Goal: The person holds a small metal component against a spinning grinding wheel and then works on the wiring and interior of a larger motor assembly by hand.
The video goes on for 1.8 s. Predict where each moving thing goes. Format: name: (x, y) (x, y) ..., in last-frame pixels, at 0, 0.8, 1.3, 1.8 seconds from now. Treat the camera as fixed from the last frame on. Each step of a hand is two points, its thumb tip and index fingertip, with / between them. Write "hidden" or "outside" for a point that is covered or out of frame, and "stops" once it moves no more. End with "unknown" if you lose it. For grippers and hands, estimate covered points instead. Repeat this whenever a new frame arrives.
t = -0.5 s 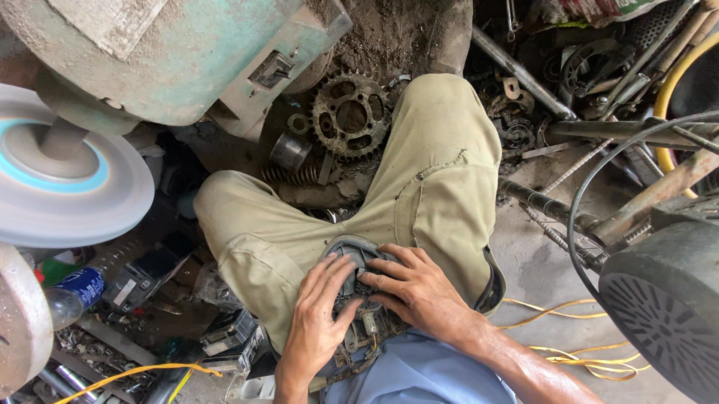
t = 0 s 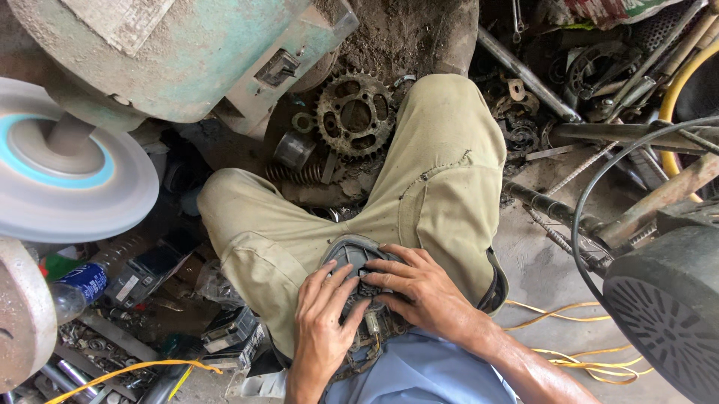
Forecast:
left hand: (367, 297)/(358, 279) (360, 303)/(356, 278) (348, 309)/(338, 273) (362, 297)/(362, 280)
right hand: (376, 300)/(363, 275) (373, 300)/(366, 276) (373, 301)/(367, 279) (383, 301)/(374, 263)

